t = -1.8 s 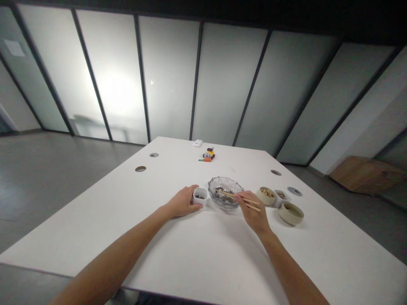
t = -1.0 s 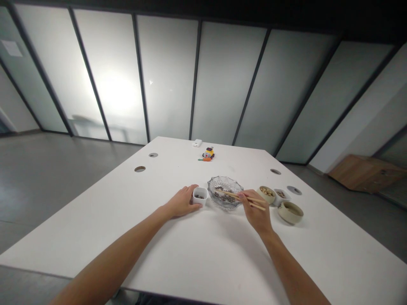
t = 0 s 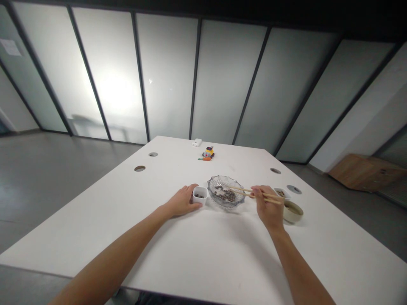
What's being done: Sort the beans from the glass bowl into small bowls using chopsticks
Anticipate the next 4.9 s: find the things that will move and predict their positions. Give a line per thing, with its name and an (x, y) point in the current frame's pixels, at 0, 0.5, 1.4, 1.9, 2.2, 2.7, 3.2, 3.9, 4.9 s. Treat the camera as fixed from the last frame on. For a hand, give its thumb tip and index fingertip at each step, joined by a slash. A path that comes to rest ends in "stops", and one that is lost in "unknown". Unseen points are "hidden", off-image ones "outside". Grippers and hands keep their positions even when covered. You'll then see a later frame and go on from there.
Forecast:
pair of wooden chopsticks: (256, 194) (243, 186) (250, 194) (251, 193) (249, 195) (246, 193) (245, 194) stops
right hand: (254, 188)/(249, 191) (239, 181)/(238, 184) (242, 189)/(240, 195) (241, 188)/(239, 192) (237, 190)/(237, 196) (237, 189)/(236, 193) (236, 189)/(238, 195) (237, 189)/(234, 194) (235, 191)/(233, 195)

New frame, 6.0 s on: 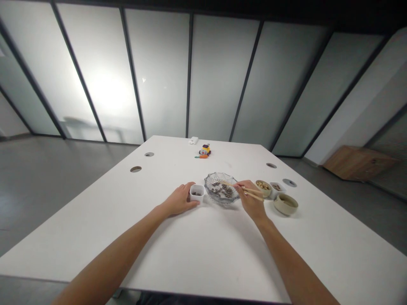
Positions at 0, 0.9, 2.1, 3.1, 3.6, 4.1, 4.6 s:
pair of wooden chopsticks: (242, 189) (246, 188) (246, 187) (235, 192) stops
right hand: (235, 185)/(233, 189) (238, 181)/(234, 186) (238, 182)/(234, 187) (227, 189)/(225, 193) (227, 189)/(225, 193) (227, 189)/(224, 191) (225, 190)/(222, 190)

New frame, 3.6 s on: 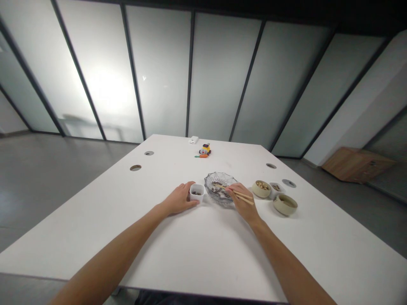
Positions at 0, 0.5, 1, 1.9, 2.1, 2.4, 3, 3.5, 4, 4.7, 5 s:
pair of wooden chopsticks: (235, 192) (235, 192) (234, 193) (232, 194) (232, 194) (238, 190) (247, 188) (248, 189) (245, 188) (247, 186) (243, 189)
right hand: (227, 189)/(225, 193) (227, 189)/(224, 190) (225, 190)/(221, 190) (223, 190)/(223, 194) (223, 191)/(223, 195) (231, 186)/(229, 190) (240, 183)/(238, 188) (240, 183)/(238, 188) (238, 184)/(236, 188) (241, 180)/(236, 185) (234, 184)/(230, 188)

